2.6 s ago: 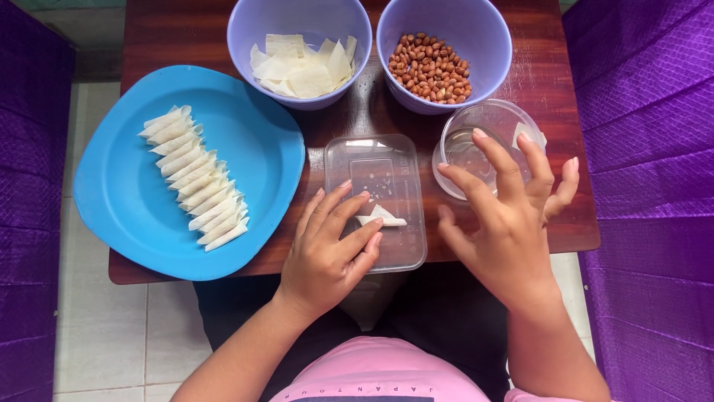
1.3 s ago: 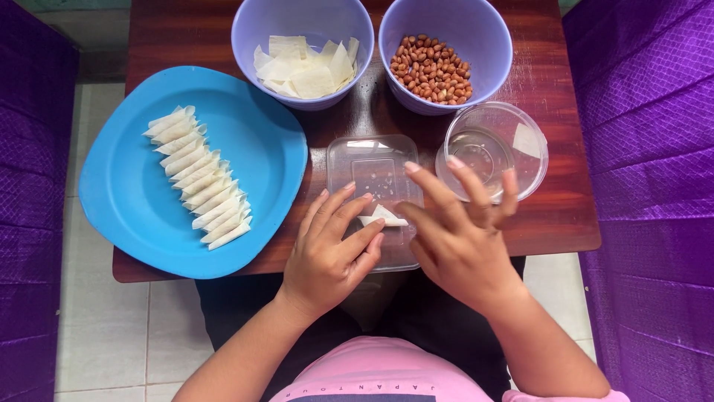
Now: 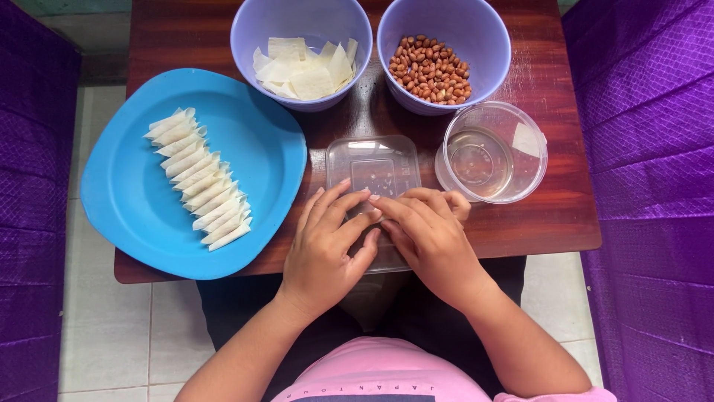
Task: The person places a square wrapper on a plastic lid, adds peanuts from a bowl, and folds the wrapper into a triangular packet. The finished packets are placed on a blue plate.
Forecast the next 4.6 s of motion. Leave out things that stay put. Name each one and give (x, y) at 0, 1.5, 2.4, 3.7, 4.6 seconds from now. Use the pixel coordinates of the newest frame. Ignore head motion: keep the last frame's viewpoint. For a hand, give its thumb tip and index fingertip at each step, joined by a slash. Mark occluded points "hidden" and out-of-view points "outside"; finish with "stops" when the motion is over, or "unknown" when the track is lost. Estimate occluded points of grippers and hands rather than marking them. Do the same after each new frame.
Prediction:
rolled white wrapper packet: (376, 217) (372, 212) (371, 211) (373, 253) (291, 273)
left hand: (375, 229)/(377, 214) (364, 218)/(362, 210) (362, 217)/(363, 207) (387, 260)/(386, 252) (309, 274)/(307, 250)
right hand: (384, 222)/(372, 202) (379, 216)/(376, 205) (380, 216)/(378, 209) (394, 260)/(386, 244) (325, 274)/(312, 257)

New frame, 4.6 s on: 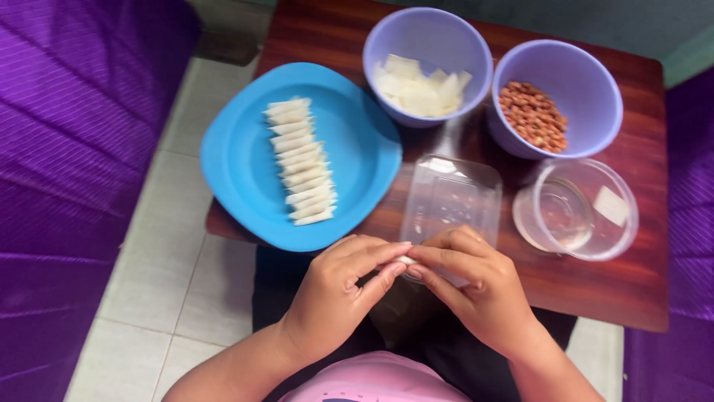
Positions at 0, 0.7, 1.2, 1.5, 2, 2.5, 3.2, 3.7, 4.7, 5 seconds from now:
rolled white wrapper packet: (404, 260) (258, 105) (272, 98) (277, 102) stops
square white wrapper: hidden hidden hidden hidden hidden hidden (423, 59) (431, 54) (459, 254) (478, 255)
left hand: (404, 267)/(408, 245) (257, 109)/(262, 101) (265, 96)/(270, 100) (270, 100)/(275, 103) (273, 102)/(275, 98) (349, 80)/(351, 71) (422, 59)/(421, 58) (418, 67)/(424, 6) (455, 242)/(464, 200) (462, 252)/(479, 239)
right hand: (414, 272)/(406, 253) (269, 100)/(266, 106) (274, 92)/(273, 97) (281, 98)/(280, 101) (283, 97)/(281, 97) (442, 61)/(438, 80) (432, 65)/(433, 70) (424, 90)/(424, 57) (477, 257)/(483, 217) (496, 259)/(512, 231)

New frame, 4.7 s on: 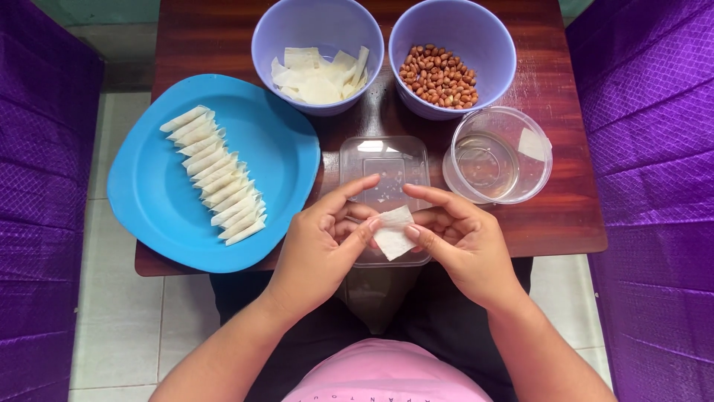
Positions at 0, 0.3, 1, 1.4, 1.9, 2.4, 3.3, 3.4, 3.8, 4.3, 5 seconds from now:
square white wrapper: (393, 232) (404, 230) (399, 231) (389, 231) (387, 223) (388, 210) stops
left hand: (379, 223)/(380, 179) (383, 233)/(394, 217) (380, 237)/(392, 235) (353, 235)/(359, 218) (385, 233)/(380, 207) (390, 234)/(385, 217) (409, 107)/(410, 109) (388, 78)/(394, 96) (392, 77)/(401, 82) (431, 65)/(417, 70) (384, 238)/(381, 211)
right hand: (407, 232)/(406, 191) (423, 230)/(425, 200) (418, 237)/(416, 239) (418, 244)/(407, 238) (411, 240)/(402, 226) (410, 234)/(401, 224) (483, 96)/(478, 80) (463, 66)/(458, 59) (429, 93)/(427, 90) (448, 67)/(441, 58) (391, 223)/(391, 213)

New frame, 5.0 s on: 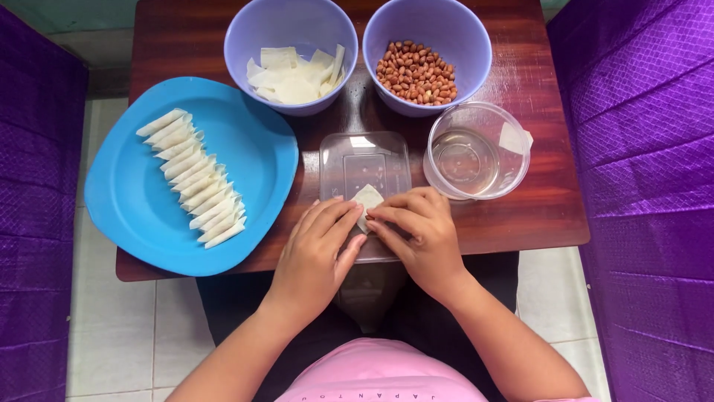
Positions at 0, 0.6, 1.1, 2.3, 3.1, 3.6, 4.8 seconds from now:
left hand: (365, 237)/(361, 210) (366, 236)/(358, 220) stops
right hand: (370, 221)/(370, 212) (368, 227)/(364, 217) (367, 238)/(362, 223) (370, 235)/(366, 225) stops

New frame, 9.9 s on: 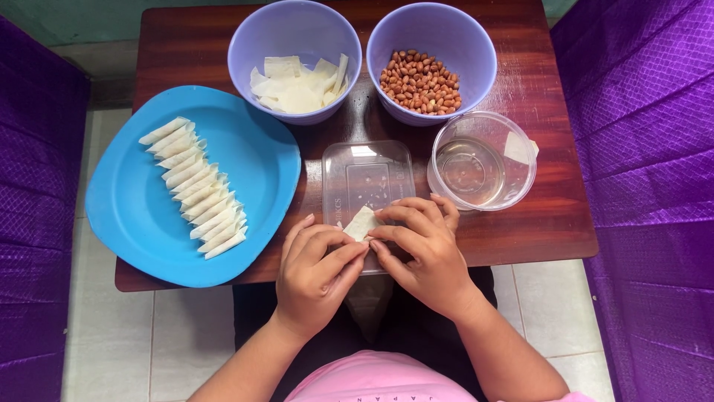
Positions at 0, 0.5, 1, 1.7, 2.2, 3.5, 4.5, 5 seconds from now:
left hand: (361, 248)/(363, 248) (363, 244)/(362, 240) (362, 244)/(361, 238) (362, 247)/(358, 236) (365, 247)/(360, 238) (367, 251)/(362, 228) (364, 248)/(359, 239) (363, 247)/(356, 238)

